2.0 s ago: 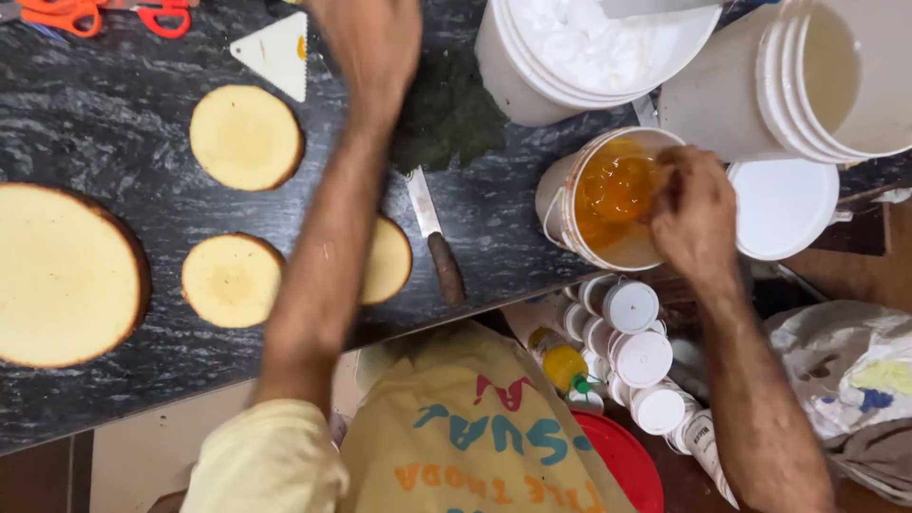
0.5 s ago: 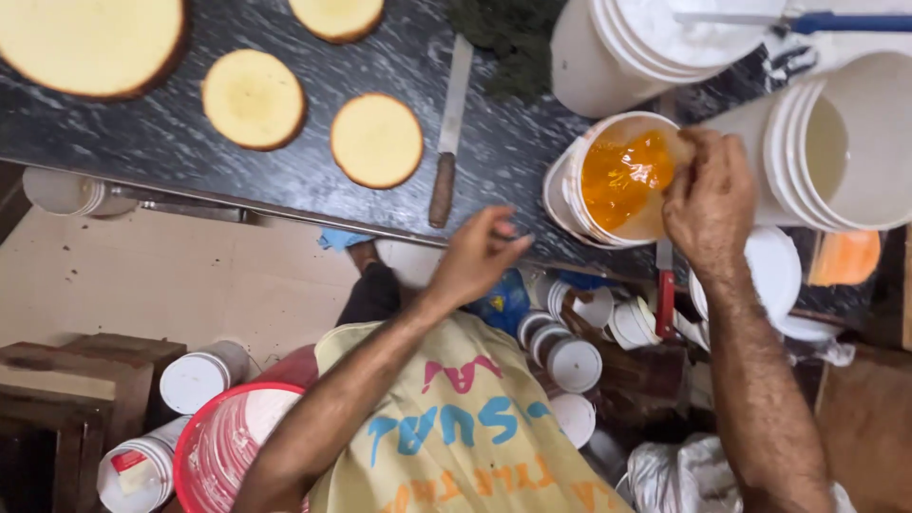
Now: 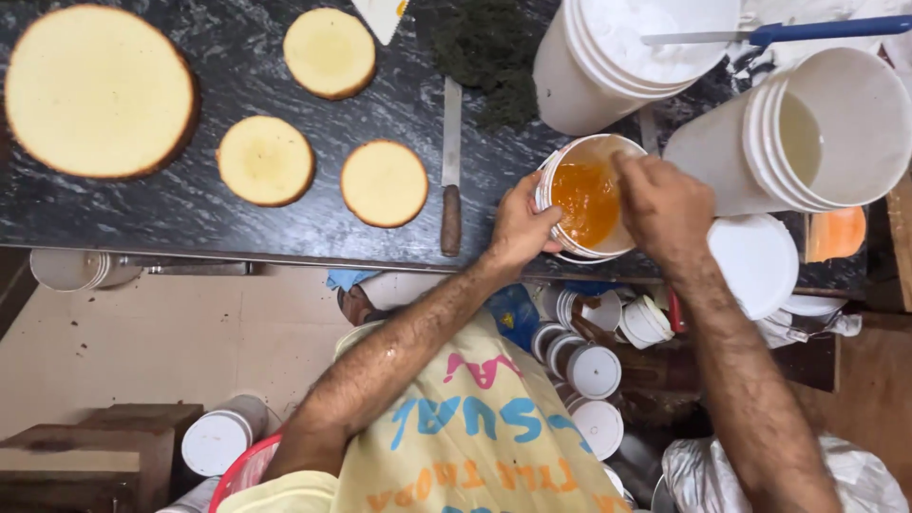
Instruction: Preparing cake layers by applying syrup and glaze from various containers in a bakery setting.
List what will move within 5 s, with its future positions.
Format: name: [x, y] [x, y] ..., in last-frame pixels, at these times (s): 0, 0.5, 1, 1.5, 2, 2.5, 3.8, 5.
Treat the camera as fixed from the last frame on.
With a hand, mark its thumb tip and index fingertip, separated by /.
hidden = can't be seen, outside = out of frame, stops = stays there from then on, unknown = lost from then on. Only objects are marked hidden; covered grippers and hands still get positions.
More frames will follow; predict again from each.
clear plastic cup: [613, 171] [551, 200] [642, 154] [566, 190] [581, 194] [555, 171] [440, 105] [436, 124]
small white syrup bucket with handle: [594, 198] [562, 203] [562, 203] [562, 203] [568, 197] [534, 187] stops
long knife with wooden handle: [452, 168] [452, 168] [452, 168] [462, 167] [468, 177] stops
left hand: [558, 212]/[545, 173] [429, 236]/[419, 211] [475, 269]/[439, 222] [534, 272]/[497, 212] [550, 230]/[522, 194] [430, 239]/[391, 188] [433, 224]/[376, 148] [420, 212]/[345, 163]
right hand: [626, 177]/[619, 157] [558, 221]/[537, 197] [664, 176]/[659, 158] [564, 215]/[549, 193] [604, 204]/[601, 175] [582, 174]/[581, 139] [462, 102]/[460, 75] [456, 120]/[456, 94]

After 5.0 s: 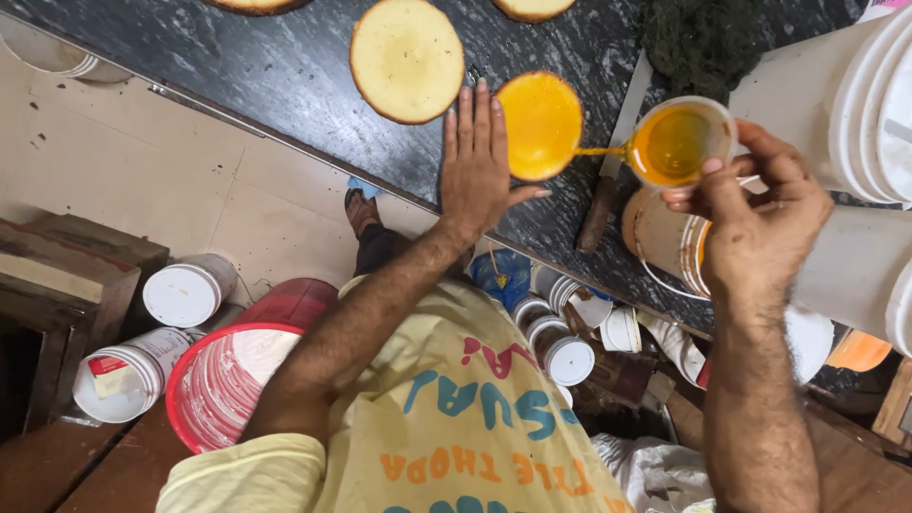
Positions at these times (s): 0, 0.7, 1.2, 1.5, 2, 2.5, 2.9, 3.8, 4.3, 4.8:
clear plastic cup: [680, 144] [597, 87] [524, 2] [510, 52] outside [513, 22] [515, 49] [497, 54] [555, 55] [716, 251]
left hand: [550, 198]/[495, 101] [499, 197]/[445, 99] [452, 149]/[367, 37] [467, 208]/[426, 92] [453, 143]/[355, 50] [468, 191]/[412, 83] [483, 206]/[430, 99] [474, 205]/[429, 94] [486, 194]/[433, 89] [484, 187]/[430, 90]
right hand: [715, 158]/[731, 124] [628, 97]/[642, 60] [559, 17]/outside [545, 62]/[553, 23] outside [542, 26]/outside [550, 59]/[549, 34] [522, 71]/[517, 57] [581, 82]/[604, 86] [729, 256]/[733, 237]

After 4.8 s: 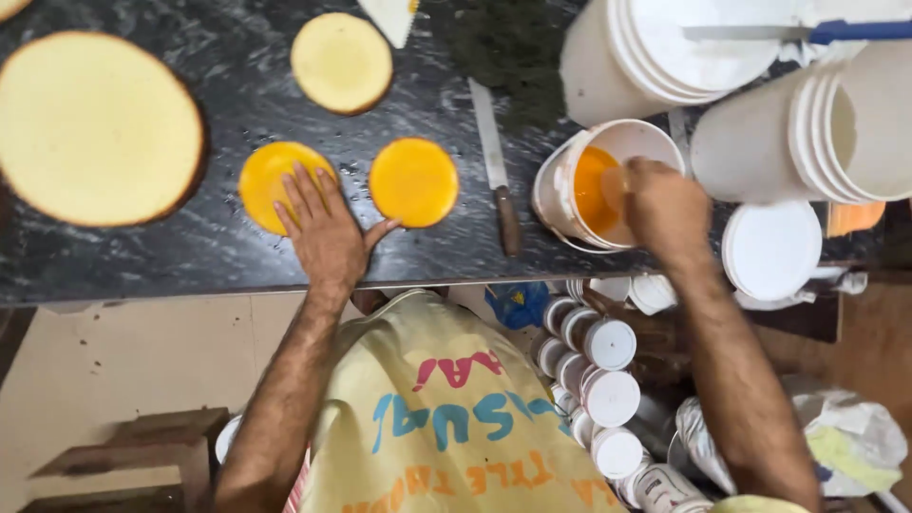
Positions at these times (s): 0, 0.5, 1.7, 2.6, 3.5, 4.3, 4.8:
clear plastic cup: [618, 188] [592, 176] [401, 40] [384, 30] [403, 1] outside [388, 24]
left hand: [398, 227]/[314, 172] [362, 223]/[313, 190] [385, 160]/[313, 75] [386, 175]/[322, 85] [401, 210]/[365, 105] [377, 126]/[292, 55] [383, 165]/[304, 95]
right hand: [631, 187]/[626, 170] [607, 185]/[596, 156] [425, 39]/[424, 13] [405, 27]/outside [425, 2]/outside outside [411, 22]/outside

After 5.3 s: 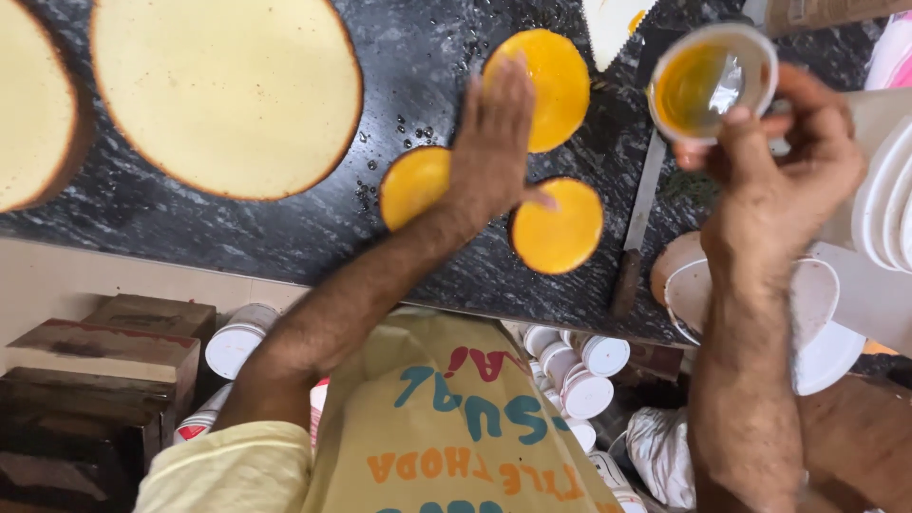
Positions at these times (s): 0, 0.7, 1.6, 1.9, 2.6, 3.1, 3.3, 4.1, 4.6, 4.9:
clear plastic cup: [711, 84] [718, 238] [529, 250] [502, 195] [628, 149] [874, 319] [791, 313] [778, 304] [779, 271] [576, 179]
small white syrup bucket with handle: [744, 294] [744, 294] [744, 294] [744, 294] [744, 294] [735, 284] [754, 285] [763, 296] [767, 288] [767, 288]
left hand: [558, 201]/[517, 76] [561, 286]/[544, 171] [460, 257]/[368, 179] [468, 254]/[377, 168] [475, 269]/[389, 195] [725, 339]/[669, 259] [739, 333]/[727, 263] [734, 334]/[727, 261] [510, 245]/[494, 204] [373, 172]/[297, 105]
right hand: [747, 109]/[770, 70] [737, 265]/[767, 249] [557, 267]/[578, 263] [527, 219]/[549, 225] [627, 188]/[646, 198] [886, 340]/outside [796, 325]/[820, 309] [799, 329]/[809, 296] [812, 299]/[829, 267] [616, 203]/[624, 161]

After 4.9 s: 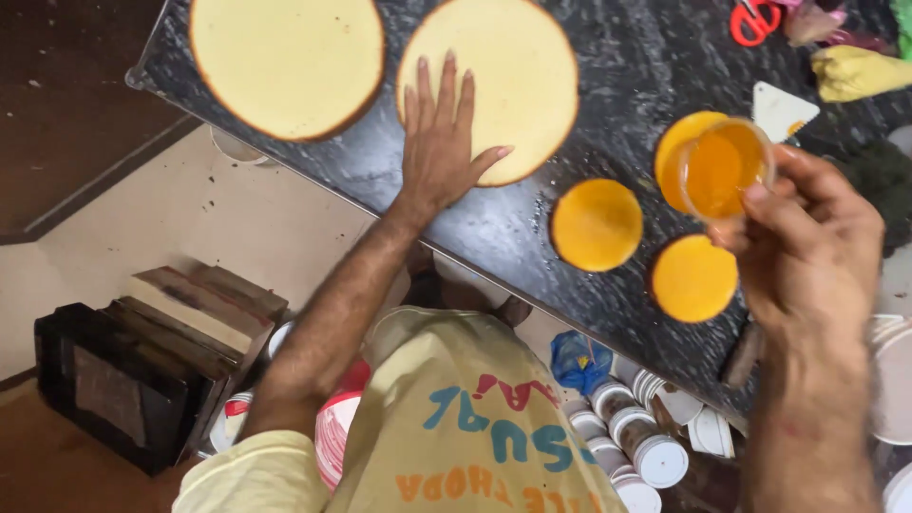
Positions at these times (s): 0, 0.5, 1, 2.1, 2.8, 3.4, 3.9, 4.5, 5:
clear plastic cup: [721, 170] [616, 34] [664, 6] [618, 70] outside [585, 111] outside [626, 10] [861, 175]
left hand: [509, 149]/[470, 76] [519, 128]/[473, 31] [544, 153]/[516, 35] [515, 203]/[489, 87] [518, 117]/outside [501, 186]/[463, 72] [479, 130]/[408, 20] [547, 154]/[535, 33] [550, 215]/[521, 110]
right hand: [759, 194]/[772, 160] [651, 40]/[654, 9] [695, 17]/outside [652, 84]/[665, 46] outside [613, 117]/[630, 95] outside [650, 34]/[652, 2] [867, 221]/[871, 223]

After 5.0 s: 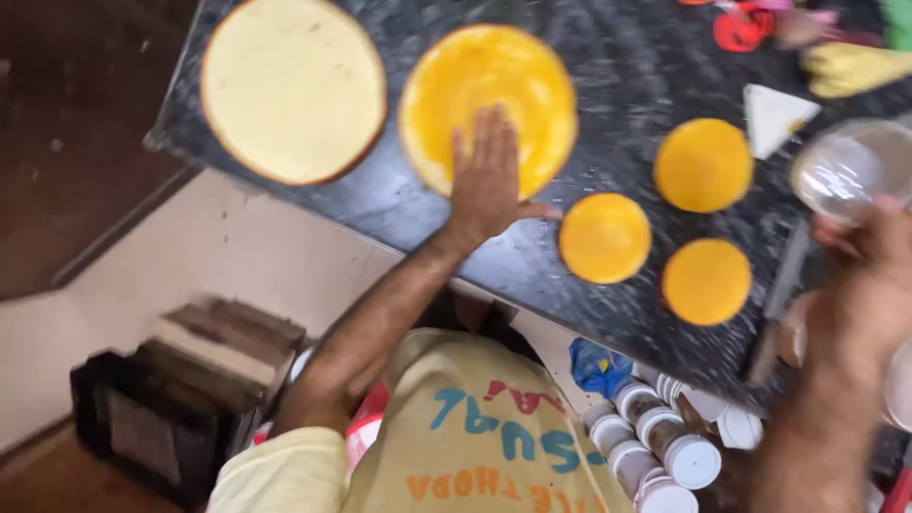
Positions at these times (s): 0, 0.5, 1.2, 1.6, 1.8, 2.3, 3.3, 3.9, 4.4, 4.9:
clear plastic cup: [852, 171] [845, 327] [870, 341] outside [845, 271] [616, 128] [617, 93] [510, 156] [519, 157] [496, 142]
small white syrup bucket with handle: [869, 356] [874, 342] [891, 348] [855, 359] stops
left hand: [553, 230]/[516, 130] [839, 364]/[799, 298] [842, 362]/[834, 291] [766, 362]/[756, 313] [618, 286]/[610, 253] [526, 199]/[451, 121] [553, 261]/[492, 180] [506, 205]/[392, 196] [503, 198]/[394, 181] [507, 203]/[398, 185]
right hand: [863, 215]/[867, 217] [861, 344]/[871, 321] [894, 373]/[907, 339] outside [896, 293]/[906, 261] [657, 131]/[658, 104] [655, 95]/[653, 60] [540, 157]/[538, 126] [550, 161]/[551, 134] [527, 144]/[526, 111]

